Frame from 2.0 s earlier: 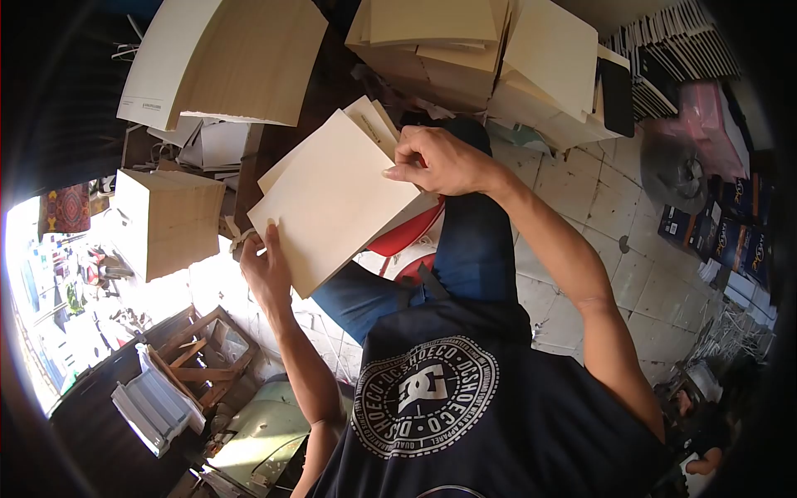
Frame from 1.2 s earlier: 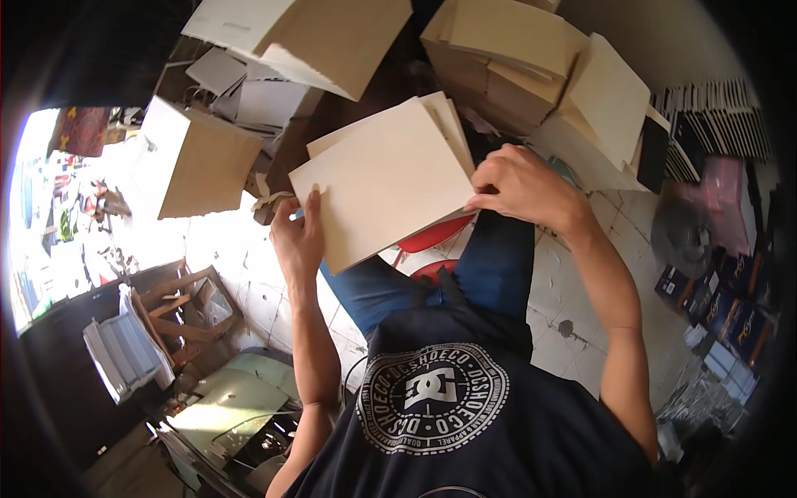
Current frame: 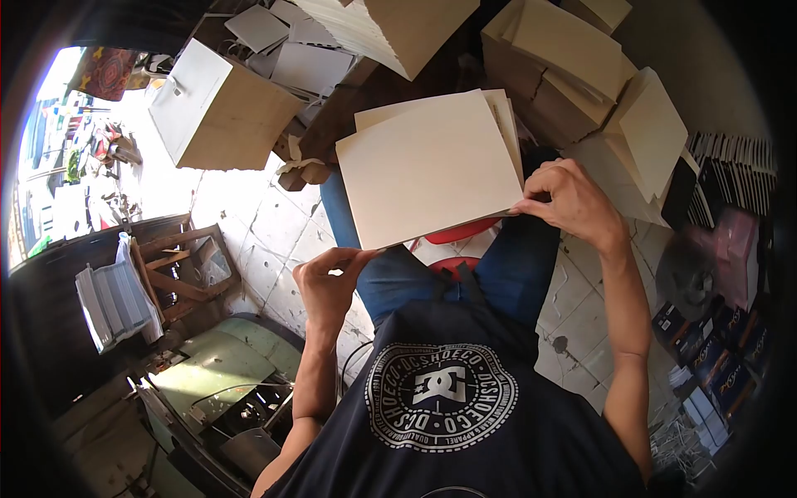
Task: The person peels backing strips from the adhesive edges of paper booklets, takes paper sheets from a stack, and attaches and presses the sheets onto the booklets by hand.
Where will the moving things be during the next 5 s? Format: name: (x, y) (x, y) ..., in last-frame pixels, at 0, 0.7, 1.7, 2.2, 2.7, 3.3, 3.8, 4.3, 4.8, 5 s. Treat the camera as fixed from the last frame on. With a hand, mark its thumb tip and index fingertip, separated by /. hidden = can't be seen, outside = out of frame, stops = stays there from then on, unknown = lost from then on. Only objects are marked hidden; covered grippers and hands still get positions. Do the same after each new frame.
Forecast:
cream paper booklet: (427, 168) (428, 168) (431, 168) (558, 38) (567, 35) stops
cream paper sheet: (653, 131) (653, 131) (653, 131) (653, 131) (653, 131) (673, 124) (490, 258) (479, 273) (471, 275) (622, 201)
white backing strip: hidden hidden hidden hidden hidden hidden hidden hidden (531, 249) outside
left hand: (370, 252)/(358, 251) (377, 254)/(362, 253) (365, 232)/(371, 268) (327, 269)/(340, 263) (373, 278)/(369, 267) (529, 267)/(529, 211) (411, 256)/(423, 252) (487, 233)/(498, 204) (504, 245)/(502, 224) (178, 17)/(166, 16)
right hand: (519, 212)/(528, 198) (520, 213)/(530, 198) (504, 251)/(529, 175) (643, 128)/(645, 58) (566, 72)/(580, 37) (657, 150)/(662, 136) (571, 218)/(583, 173) (517, 233)/(508, 216) (554, 257)/(552, 261) (703, 319)/(692, 300)

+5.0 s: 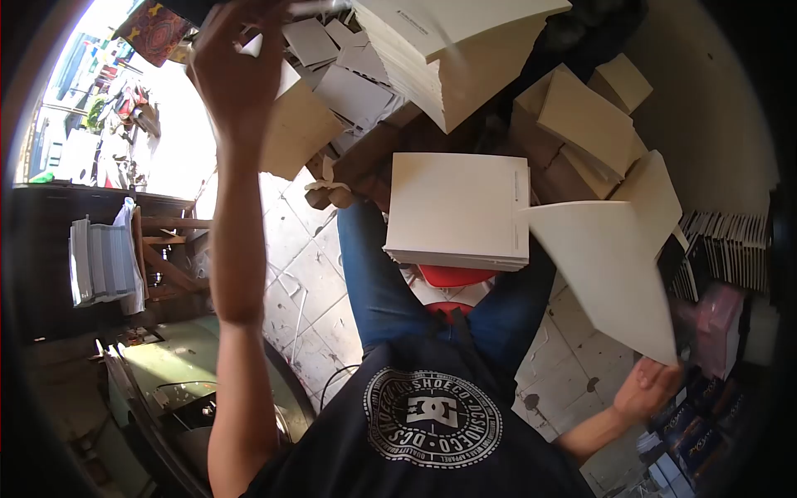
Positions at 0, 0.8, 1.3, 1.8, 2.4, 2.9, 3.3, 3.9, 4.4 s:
cream paper booklet: (458, 203) (420, 210) (458, 212) (459, 210) (462, 209) (463, 209) (464, 209) (469, 208) (465, 230)
cream paper sheet: (610, 268) (510, 190) (472, 206) (467, 205) (464, 204) (466, 205) (467, 206) (475, 205) (478, 228)
white backing strip: (326, 7) (251, 83) stops
left hand: (288, 16)/(277, 9) (399, 264)/(394, 264) (406, 273)/(402, 265) (408, 272)/(404, 265) (406, 263)/(405, 266) (411, 260)/(420, 280) (412, 261)/(420, 280) (410, 262)/(420, 277) (400, 300)/(417, 290)
right hand: (671, 369)/(662, 353) (562, 234)/(562, 224) (534, 219)/(534, 212) (529, 218)/(530, 212) (528, 218)/(529, 214) (529, 221)/(540, 231) (528, 223)/(539, 231) (426, 303)/(434, 252) (451, 283)/(463, 234)

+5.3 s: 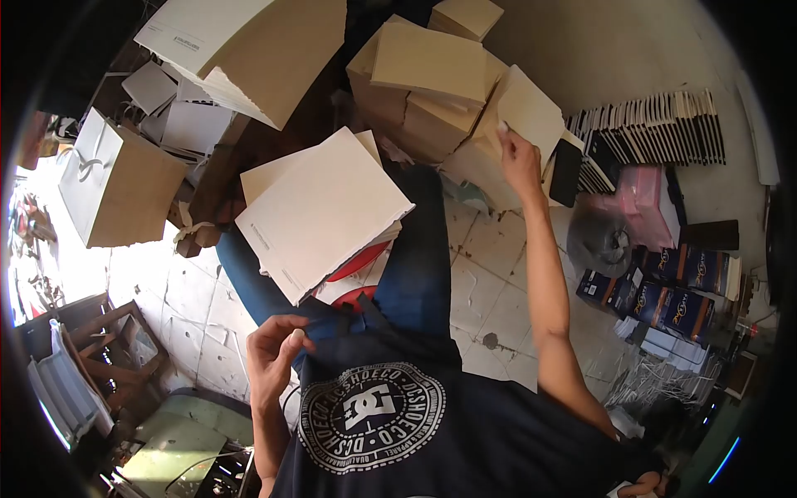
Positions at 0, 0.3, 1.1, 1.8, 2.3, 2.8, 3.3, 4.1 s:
cream paper sheet: (529, 115) (403, 201) (315, 324) (311, 317) (441, 247) (364, 263) stops
left hand: (302, 329)/(307, 321) (412, 320)/(369, 224) (391, 289)/(388, 263) (393, 289)/(381, 268) (98, 105)/(93, 94) (265, 227)/(284, 209) (273, 230)/(290, 214) (280, 230)/(277, 209)
right hand: (502, 134)/(511, 128) (450, 266)/(448, 231) (404, 275)/(390, 262) (402, 275)/(406, 279) (560, 235)/(546, 240) (462, 226)/(454, 227) (459, 219)/(451, 223) (453, 220)/(446, 225)

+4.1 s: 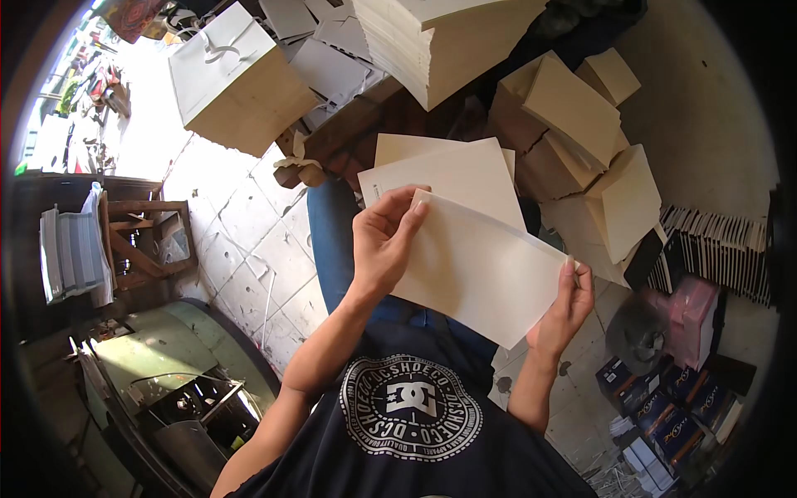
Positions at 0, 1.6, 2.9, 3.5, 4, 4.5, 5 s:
cream paper booklet: (448, 176) (448, 176) (366, 202) (441, 207) stops
cream paper sheet: (476, 266) (513, 301) (481, 182) (439, 196) stops
left hand: (424, 205)/(425, 185) (141, 156)/(127, 147) (380, 255)/(380, 274) (370, 206)/(362, 229) (379, 210)/(371, 229) (382, 210)/(370, 233) (377, 214)/(367, 238)
right hand: (570, 264)/(560, 266) (610, 279)/(605, 276) (576, 228)/(576, 219) (507, 219)/(517, 225) (505, 221)/(513, 226) (505, 236)/(521, 235) (508, 255)/(520, 249)

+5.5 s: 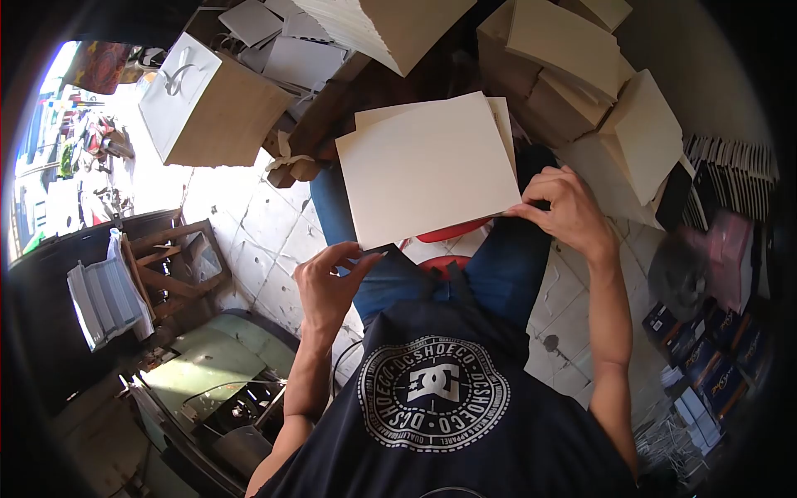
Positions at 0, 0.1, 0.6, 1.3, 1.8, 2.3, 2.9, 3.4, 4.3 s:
cream paper booklet: (427, 169) (427, 169) (427, 169) (429, 167) (428, 168) (462, 176) (566, 36) stops
cream paper sheet: (427, 167) (427, 167) (427, 166) (429, 164) (428, 165) (463, 169) (566, 33) stops
cream paper sheet: (646, 133) (646, 133) (646, 133) (646, 133) (646, 133) (646, 133) (646, 133) (651, 128) (462, 275)
left hand: (372, 256)/(357, 249) (368, 252)/(354, 246) (365, 249)/(356, 246) (367, 225)/(377, 260) (371, 230)/(379, 262) (374, 319)/(384, 303) (366, 286)/(357, 263) (486, 291)/(498, 252) (471, 261)/(474, 219)
right hand: (512, 216)/(531, 206) (512, 215)/(532, 205) (513, 214)/(530, 205) (519, 218)/(535, 197) (453, 270)/(458, 207) (530, 197)/(510, 158) (573, 89)/(584, 60) (649, 150)/(651, 149) (517, 242)/(506, 229)

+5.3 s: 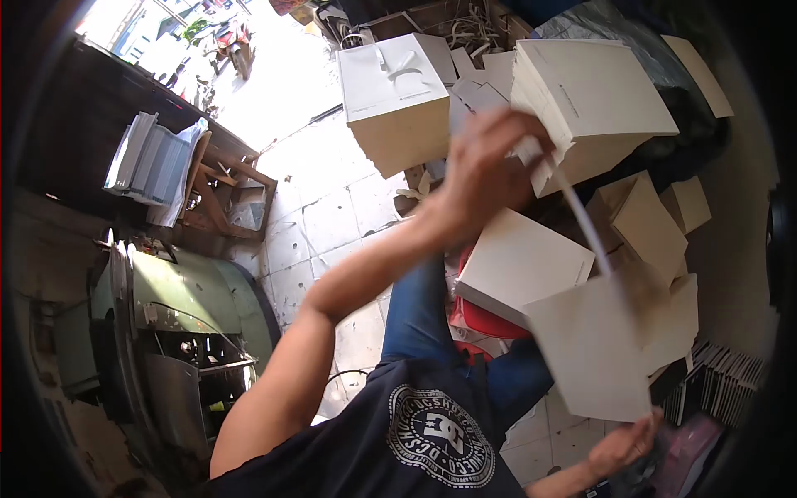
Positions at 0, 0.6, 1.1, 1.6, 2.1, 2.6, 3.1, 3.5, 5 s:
cream paper booklet: (523, 264) (523, 264) (505, 265) (525, 273) (526, 273) (529, 273) (529, 275) (529, 276) (520, 284)
cream paper sheet: (595, 349) (639, 317) (584, 279) (540, 271) (537, 271) (541, 271) (542, 274) (542, 275) hidden
left hand: (537, 156)/(541, 144) (463, 253)/(458, 247) (470, 307)/(462, 301) (470, 303)/(468, 295) (469, 298)/(467, 297) (476, 292)/(472, 309) (474, 292)/(469, 310) (475, 292)/(472, 309) (470, 308)/(461, 335)
right hand: (648, 424)/(646, 408) (667, 369)/(671, 350) (616, 328)/(618, 315) (585, 306)/(586, 298) (580, 307)/(583, 299) (581, 311)/(579, 318) (580, 309)/(583, 319) (577, 311)/(583, 315) (659, 322)/(680, 323)

